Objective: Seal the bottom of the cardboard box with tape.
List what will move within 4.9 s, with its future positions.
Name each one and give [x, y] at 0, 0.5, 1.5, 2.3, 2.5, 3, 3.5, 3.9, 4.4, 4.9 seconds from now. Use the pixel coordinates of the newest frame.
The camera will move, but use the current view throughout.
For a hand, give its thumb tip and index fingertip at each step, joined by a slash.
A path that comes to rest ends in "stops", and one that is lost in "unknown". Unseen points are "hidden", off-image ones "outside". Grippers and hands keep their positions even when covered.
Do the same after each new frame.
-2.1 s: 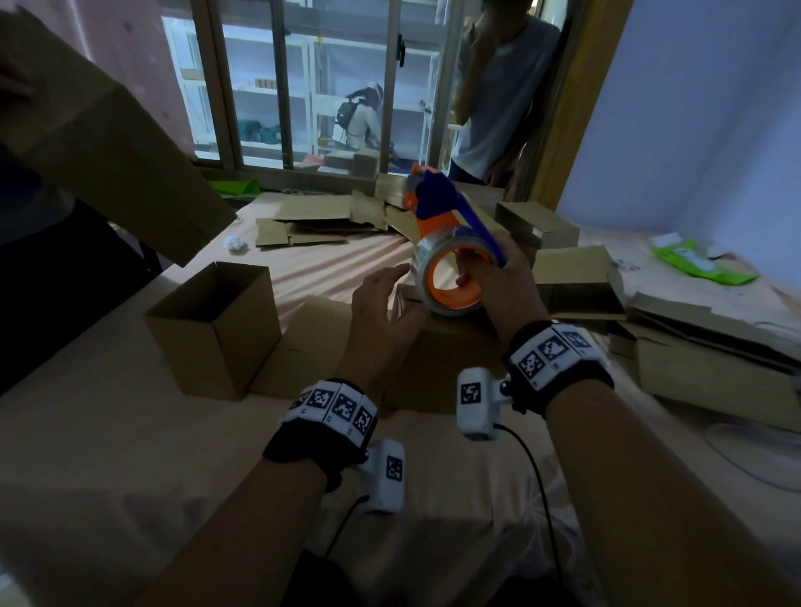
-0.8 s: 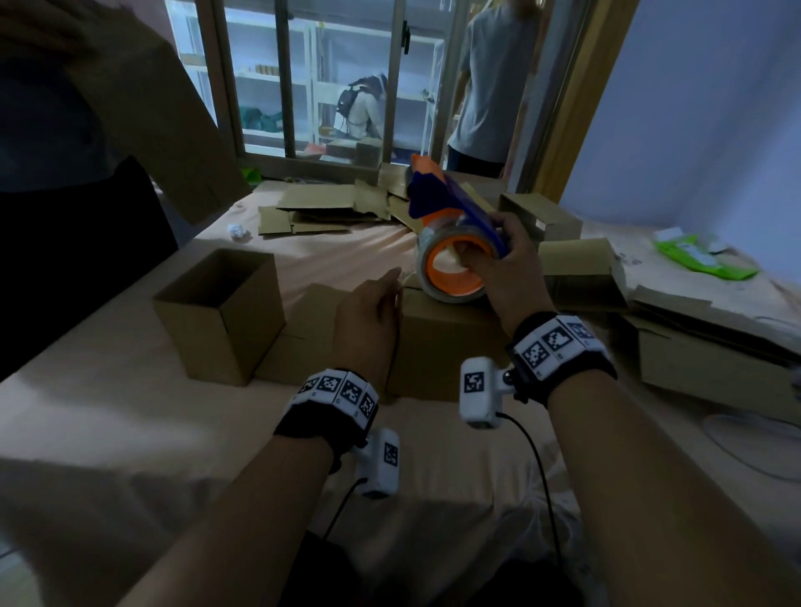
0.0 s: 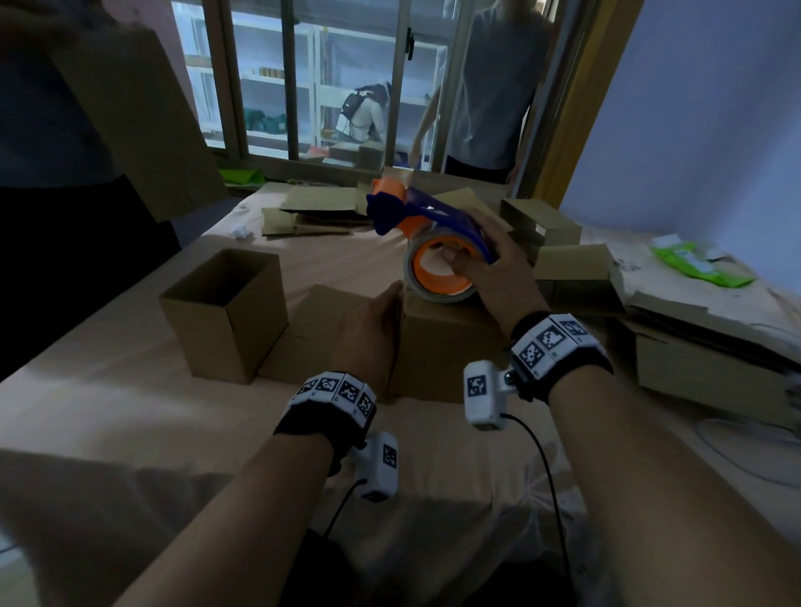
blue and orange tape dispenser with tape roll: [434, 239] [422, 239] [406, 242] [410, 247] [410, 245] [413, 245] [414, 245] [422, 244] [437, 248] [459, 251]
left hand: [405, 309]/[411, 287] [401, 304]/[406, 291] [400, 355]/[400, 298] [453, 280]/[420, 257] [458, 282]/[437, 266] [450, 273]/[440, 274] [442, 272]/[437, 275] [445, 274]/[436, 273] [448, 274]/[420, 263] [442, 277]/[429, 271]
right hand: [448, 251]/[462, 211] [440, 243]/[446, 202] [428, 238]/[429, 202] [435, 238]/[436, 205] [434, 239]/[436, 204] [438, 244]/[439, 203] [445, 249]/[443, 203] [452, 254]/[449, 204] [473, 252]/[469, 210] [502, 258]/[500, 214]

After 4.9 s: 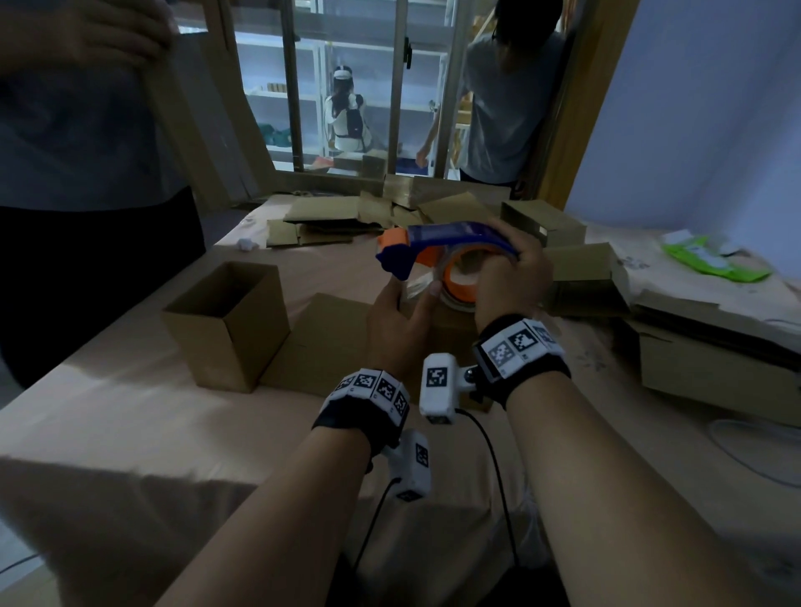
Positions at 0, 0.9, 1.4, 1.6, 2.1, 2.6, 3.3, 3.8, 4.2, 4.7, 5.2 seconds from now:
blue and orange tape dispenser with tape roll: [451, 257] [448, 257] [451, 256] [450, 255] [447, 260] [451, 258] [462, 261] [468, 263] [474, 259] [485, 254] [540, 259]
left hand: [434, 282]/[422, 277] [431, 280]/[416, 271] [423, 279]/[425, 280] [424, 279]/[425, 284] [425, 281]/[424, 289] [411, 280]/[423, 287] [399, 281]/[419, 301] [398, 280]/[417, 302] [398, 282]/[410, 272] stops
right hand: [493, 262]/[490, 218] [466, 252]/[484, 209] [449, 252]/[459, 234] [453, 255]/[443, 226] [464, 255]/[456, 239] [463, 266]/[444, 242] [471, 261]/[455, 242] [452, 275]/[461, 248] [450, 241]/[469, 239] [464, 235]/[478, 232] [532, 249]/[542, 241]

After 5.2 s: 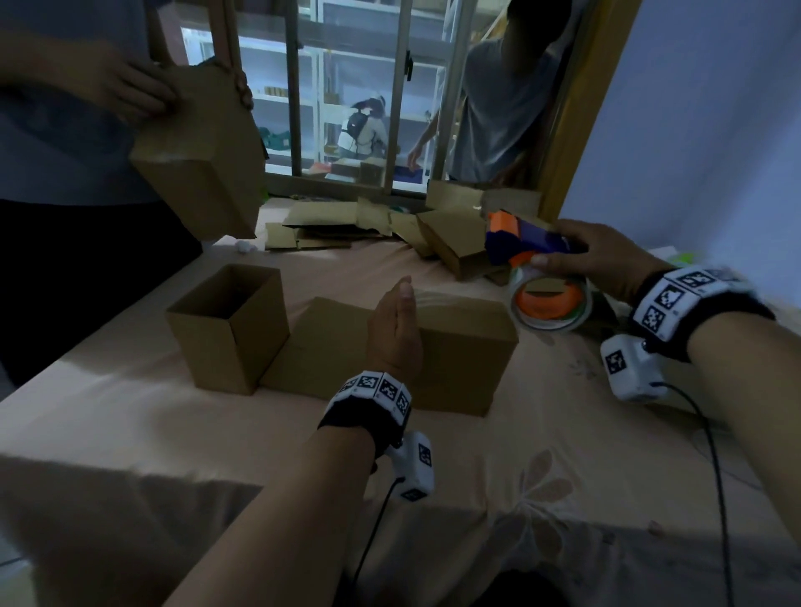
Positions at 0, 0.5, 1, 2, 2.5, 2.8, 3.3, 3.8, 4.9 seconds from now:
blue and orange tape dispenser with tape roll: [538, 269] [584, 308] [561, 333] [551, 323] [531, 344] [536, 341] [538, 334] [539, 323] [537, 350]
right hand: [531, 260]/[540, 253] [589, 294]/[591, 296] [570, 330]/[574, 327] [548, 313]/[557, 309] [534, 328]/[528, 318] [541, 324]/[537, 326] [539, 330]/[558, 332] [527, 330]/[569, 325] [519, 366]/[565, 356]

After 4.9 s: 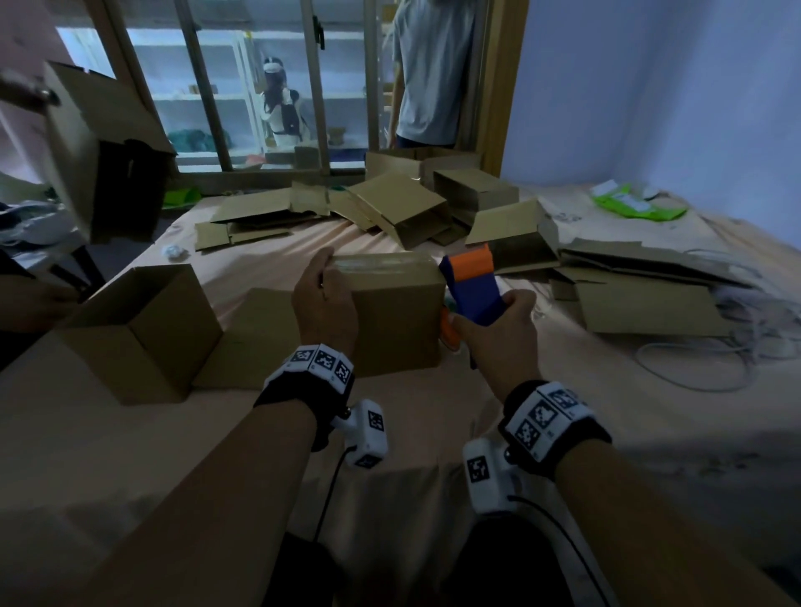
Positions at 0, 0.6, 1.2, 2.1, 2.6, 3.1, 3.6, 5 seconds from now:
blue and orange tape dispenser with tape roll: [471, 298] [452, 277] [454, 288] [440, 287] [450, 278] [449, 275] [469, 287] [434, 268]
small brown cardboard box: [389, 310] [359, 312] [351, 315] [316, 310] [319, 302] stops
left hand: [327, 266]/[330, 246] [290, 265]/[302, 250] [289, 261]/[304, 246] [385, 253]/[379, 276] [381, 261]/[372, 275] [382, 257]/[369, 263] [404, 265]/[374, 264] [407, 269]/[368, 265]
right hand: [454, 318]/[498, 300] [461, 299]/[461, 275] [476, 309]/[451, 262] [448, 295]/[429, 265] [475, 292]/[442, 239] [473, 292]/[442, 238] [493, 301]/[466, 249] [453, 268]/[444, 258]

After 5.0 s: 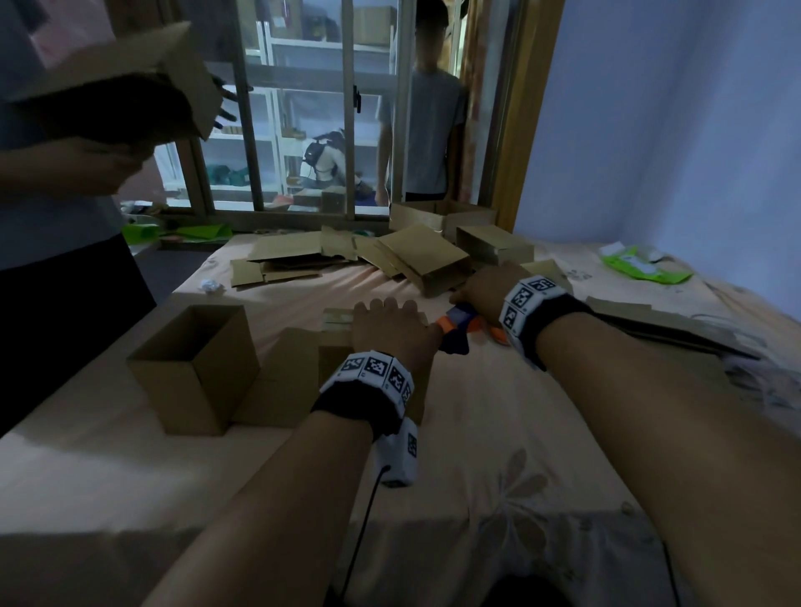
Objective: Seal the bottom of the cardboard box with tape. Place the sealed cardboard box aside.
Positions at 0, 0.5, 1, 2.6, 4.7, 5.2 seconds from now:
blue and orange tape dispenser with tape roll: [468, 325] [461, 324] [457, 338] [502, 415] stops
left hand: [444, 324]/[405, 317] [434, 326]/[407, 321] [447, 332]/[406, 316] [445, 322]/[406, 300] [330, 333]/[322, 319] [330, 327]/[322, 333]
right hand: [483, 325]/[474, 314] [462, 302]/[469, 287] [460, 306]/[468, 311] [494, 349]/[514, 324] [432, 323]/[433, 335] [432, 319]/[431, 327]

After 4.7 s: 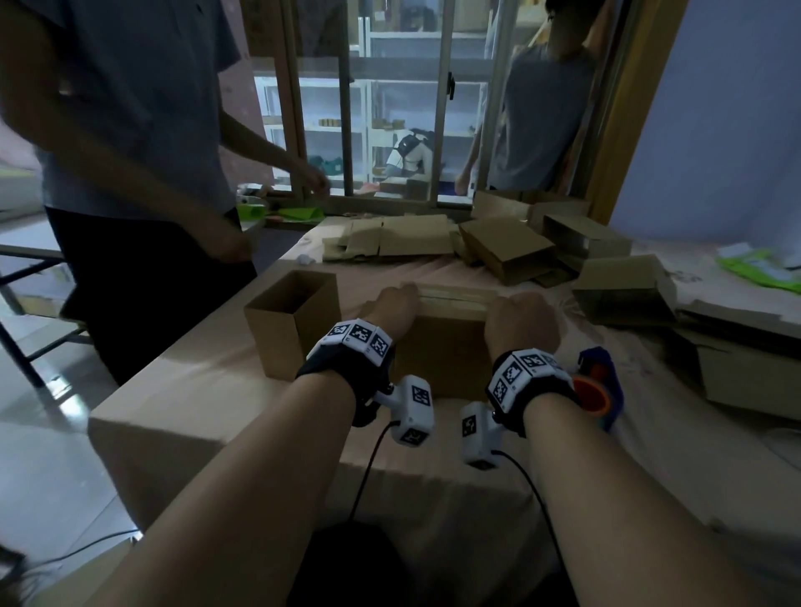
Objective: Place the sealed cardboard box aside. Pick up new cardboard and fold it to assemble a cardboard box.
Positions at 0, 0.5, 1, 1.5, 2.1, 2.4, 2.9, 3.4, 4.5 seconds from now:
small brown cardboard box: [446, 335] [447, 336] [448, 261] [408, 309] [393, 303] [371, 302] [372, 297] [357, 311] [344, 314]
flattened cardboard box blank: [397, 329] [397, 329] [397, 329] [415, 371] [416, 336] [405, 334] [432, 331] [455, 330] [427, 345]
left hand: [409, 304]/[402, 291] [410, 296]/[402, 302] [422, 272]/[377, 249] [423, 354]/[361, 303] [417, 349]/[354, 314] [402, 347]/[332, 319] [399, 340]/[325, 309] [388, 349]/[306, 338] [376, 352]/[298, 323]
right hand: [510, 302]/[510, 315] [511, 297]/[508, 307] [507, 282]/[505, 292] [436, 364]/[445, 354] [416, 360]/[428, 367] [401, 362]/[437, 357] [441, 355]/[458, 365] [464, 361]/[488, 363] [435, 347]/[430, 343]

